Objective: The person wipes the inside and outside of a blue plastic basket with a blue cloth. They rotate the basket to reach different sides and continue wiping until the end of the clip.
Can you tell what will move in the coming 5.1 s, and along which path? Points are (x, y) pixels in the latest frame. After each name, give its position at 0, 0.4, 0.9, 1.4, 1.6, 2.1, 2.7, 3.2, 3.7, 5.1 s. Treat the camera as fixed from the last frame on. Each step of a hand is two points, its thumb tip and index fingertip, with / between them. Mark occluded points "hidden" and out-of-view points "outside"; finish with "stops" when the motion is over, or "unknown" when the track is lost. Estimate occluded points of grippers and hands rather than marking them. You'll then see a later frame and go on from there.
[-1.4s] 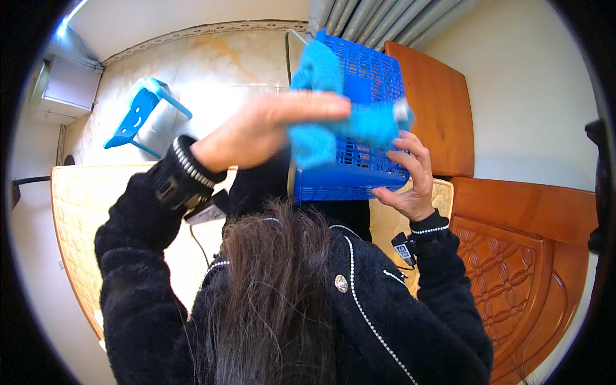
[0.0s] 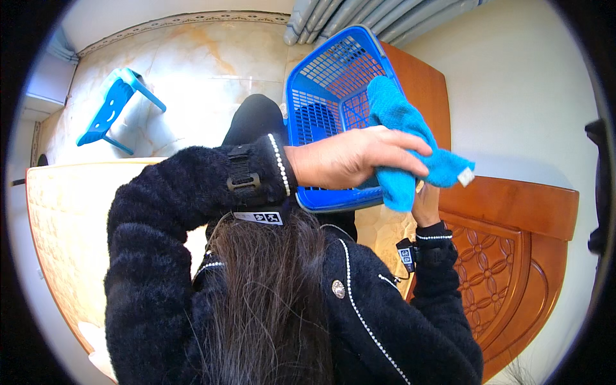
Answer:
blue plastic basket: (337, 114) (363, 141) (378, 134) (367, 135) (383, 146) (381, 167) (370, 154) (351, 155) (353, 155) (362, 158)
blue cloth: (404, 142) (338, 104) (341, 162) (329, 164) (347, 172) (317, 158) (317, 160) (359, 110) (359, 96) (318, 67)
left hand: (391, 181)/(427, 174) (329, 97)/(343, 81) (336, 181)/(348, 166) (314, 177)/(332, 165) (333, 179)/(354, 163) (313, 216)/(332, 206) (318, 213)/(335, 201) (355, 99)/(379, 88) (348, 86)/(379, 73) (308, 69)/(342, 45)
right hand: (392, 179)/(415, 148) (384, 179)/(417, 137) (395, 170)/(426, 144) (394, 166)/(406, 125) (416, 164)/(417, 114) (456, 83)/(445, 68) (422, 93)/(424, 95) (423, 105)/(401, 115) (408, 138)/(417, 84) (421, 126)/(433, 114)

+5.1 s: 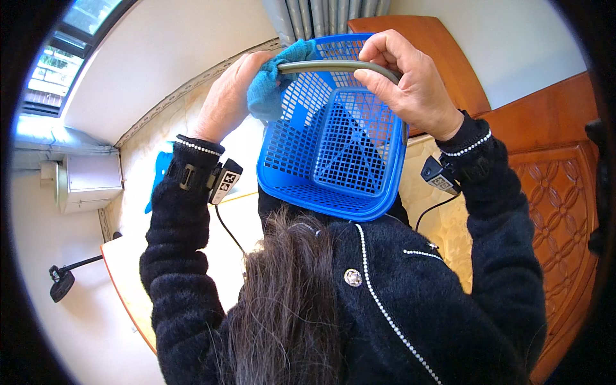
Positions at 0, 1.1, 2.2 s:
blue plastic basket: (335, 133) (348, 134) (361, 131)
blue cloth: (271, 82) (360, 94) (291, 92)
left hand: (268, 86)/(275, 56) (339, 89)/(363, 60) (308, 96)/(301, 64)
right hand: (356, 77)/(363, 60) (383, 56)/(374, 44) (366, 87)/(376, 77)

